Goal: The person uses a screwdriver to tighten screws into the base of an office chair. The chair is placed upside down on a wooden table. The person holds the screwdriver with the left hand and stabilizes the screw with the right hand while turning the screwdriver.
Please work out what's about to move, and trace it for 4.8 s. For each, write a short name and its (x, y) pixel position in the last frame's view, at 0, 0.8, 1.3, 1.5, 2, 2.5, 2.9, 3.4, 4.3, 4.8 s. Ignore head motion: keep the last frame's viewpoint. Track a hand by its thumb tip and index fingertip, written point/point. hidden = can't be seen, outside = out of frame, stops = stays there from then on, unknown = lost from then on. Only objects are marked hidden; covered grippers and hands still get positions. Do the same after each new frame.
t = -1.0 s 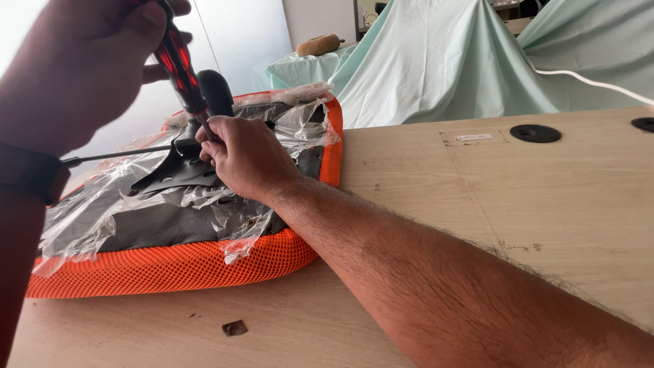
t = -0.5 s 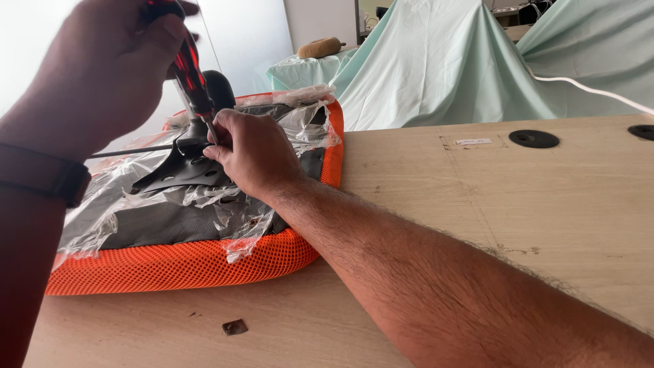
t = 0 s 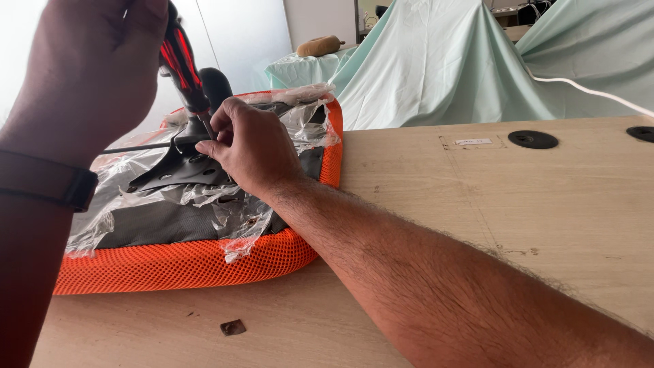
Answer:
red and black screwdriver: (186, 74) (180, 80) (181, 82) (189, 72) (201, 65) (191, 106) (174, 87) (148, 88) (174, 77) (178, 89)
left hand: (161, 6)/(158, 29) (180, 16)/(170, 16) (177, 21)/(157, 9) (175, 9)/(178, 20) (177, 41)/outside (193, 44)/outside (164, 46)/outside (126, 40)/(87, 5) (152, 32)/(124, 5) (165, 32)/(134, 10)
right hand: (199, 147)/(217, 130) (197, 148)/(218, 141) (199, 153)/(207, 138) (204, 150)/(221, 143) (213, 138)/(206, 135) (209, 152)/(206, 154) (199, 139)/(207, 140) (225, 174)/(214, 157) (220, 171)/(229, 170) (211, 170)/(225, 167)

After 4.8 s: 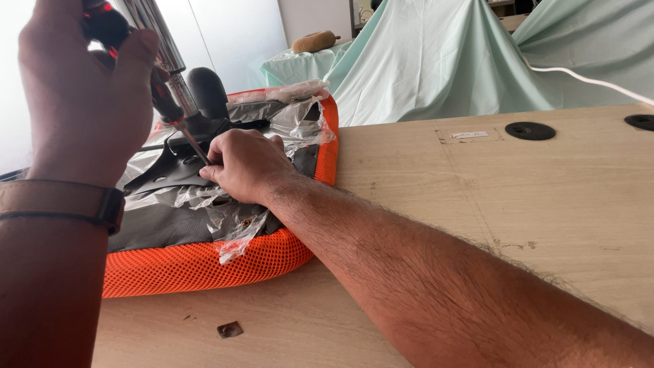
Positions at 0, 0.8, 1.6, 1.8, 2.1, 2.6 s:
red and black screwdriver: (161, 96) (166, 81) (154, 75) (163, 70) (184, 75) (168, 85)
left hand: (145, 40)/(112, 18) (126, 9)/(120, 5) outside outside (183, 1)/(156, 16) (148, 28)/(163, 26)
right hand: (201, 176)/(216, 172) (204, 161)/(209, 158) (196, 158)/(208, 161) (195, 154)/(206, 160) (188, 156)/(205, 152) (193, 152)/(199, 155)

